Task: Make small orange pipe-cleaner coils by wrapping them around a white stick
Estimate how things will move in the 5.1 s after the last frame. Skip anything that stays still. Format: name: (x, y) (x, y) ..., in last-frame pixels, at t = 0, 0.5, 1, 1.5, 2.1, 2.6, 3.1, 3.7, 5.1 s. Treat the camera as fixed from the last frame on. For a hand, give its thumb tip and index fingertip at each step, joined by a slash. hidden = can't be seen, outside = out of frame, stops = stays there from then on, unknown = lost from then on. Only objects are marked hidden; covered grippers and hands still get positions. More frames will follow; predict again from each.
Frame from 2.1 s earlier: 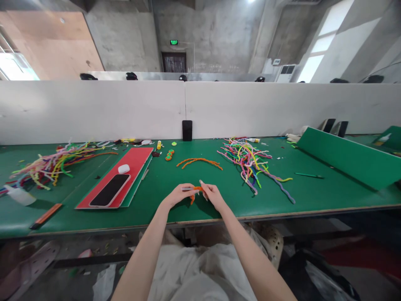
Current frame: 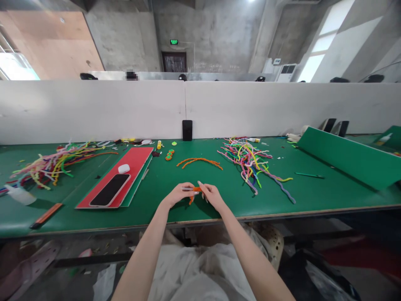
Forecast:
white stick: (194, 189) (194, 189) (194, 189) (194, 190) (194, 190) (194, 188) (192, 171) (197, 163) (196, 165)
orange pipe cleaner: (195, 191) (196, 190) (195, 190) (196, 190) (197, 191) (196, 189) (194, 171) (198, 163) (196, 167)
left hand: (197, 193)/(196, 192) (196, 192)/(194, 194) (196, 191)/(194, 193) (197, 195)/(193, 194) (198, 195)/(194, 195) (198, 192)/(195, 191) (188, 168)/(190, 171) (192, 161)/(191, 166) (194, 165)/(195, 165)
right hand: (200, 184)/(203, 196) (200, 184)/(204, 196) (199, 186)/(201, 192) (200, 185)/(203, 195) (200, 185)/(204, 197) (200, 184)/(203, 192) (197, 169)/(197, 171) (202, 158)/(201, 164) (199, 162)/(199, 167)

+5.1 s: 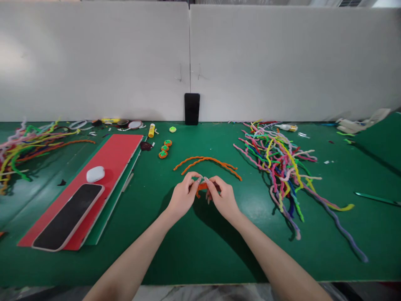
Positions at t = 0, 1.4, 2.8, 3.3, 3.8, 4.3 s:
white stick: (201, 182) (200, 185) (201, 176) (204, 174) (194, 195) (198, 194)
orange pipe cleaner: (201, 187) (199, 194) (204, 179) (208, 178) (201, 196) (203, 195)
left hand: (199, 181)/(201, 180) (198, 184)/(201, 182) (199, 178)/(201, 181) (200, 180)/(200, 187) (199, 185)/(196, 193) (197, 184)/(192, 195)
right hand: (208, 181)/(206, 188) (204, 188)/(198, 193) (209, 180)/(203, 178) (213, 180)/(208, 177) (205, 196)/(198, 195) (199, 196)/(198, 188)

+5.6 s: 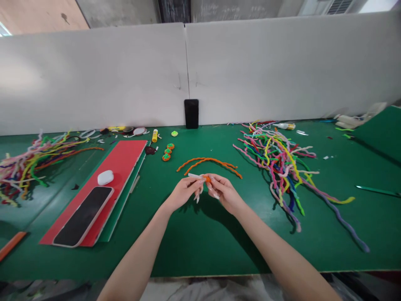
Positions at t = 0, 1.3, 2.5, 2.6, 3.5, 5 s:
white stick: (202, 178) (209, 184) (203, 179) (202, 179) (202, 179) (208, 184)
left hand: (204, 180)/(200, 194) (201, 178)/(202, 187) (197, 180)/(199, 190) (196, 180)/(197, 189) (198, 179)/(199, 187) (202, 176)/(209, 175)
right hand: (211, 179)/(203, 178) (210, 179)/(202, 172) (207, 185)/(201, 180) (206, 185)/(201, 181) (207, 183)/(201, 179) (209, 180)/(204, 188)

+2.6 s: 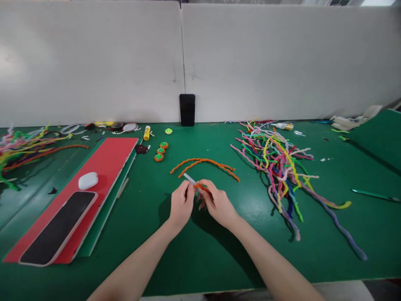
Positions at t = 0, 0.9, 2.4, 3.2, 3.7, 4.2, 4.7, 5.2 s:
white stick: (198, 185) (198, 184) (204, 191) (198, 193) (196, 196) (190, 185) (186, 183) (186, 184)
orange pipe cleaner: (203, 188) (200, 185) (203, 189) (197, 192) (195, 197) (191, 188) (187, 186) (187, 186)
left hand: (191, 185)/(192, 196) (193, 184)/(194, 193) (198, 182)/(206, 180) (194, 180)/(200, 181) (195, 182)/(194, 191) (187, 176)/(189, 182) (188, 180)/(195, 168) (187, 183)/(191, 166)
right hand: (202, 192)/(196, 186) (203, 189)/(196, 185) (205, 187)/(200, 195) (199, 189)/(196, 197) (197, 191)/(196, 202) (194, 196)/(197, 197) (196, 196)/(195, 198) (194, 198)/(193, 205)

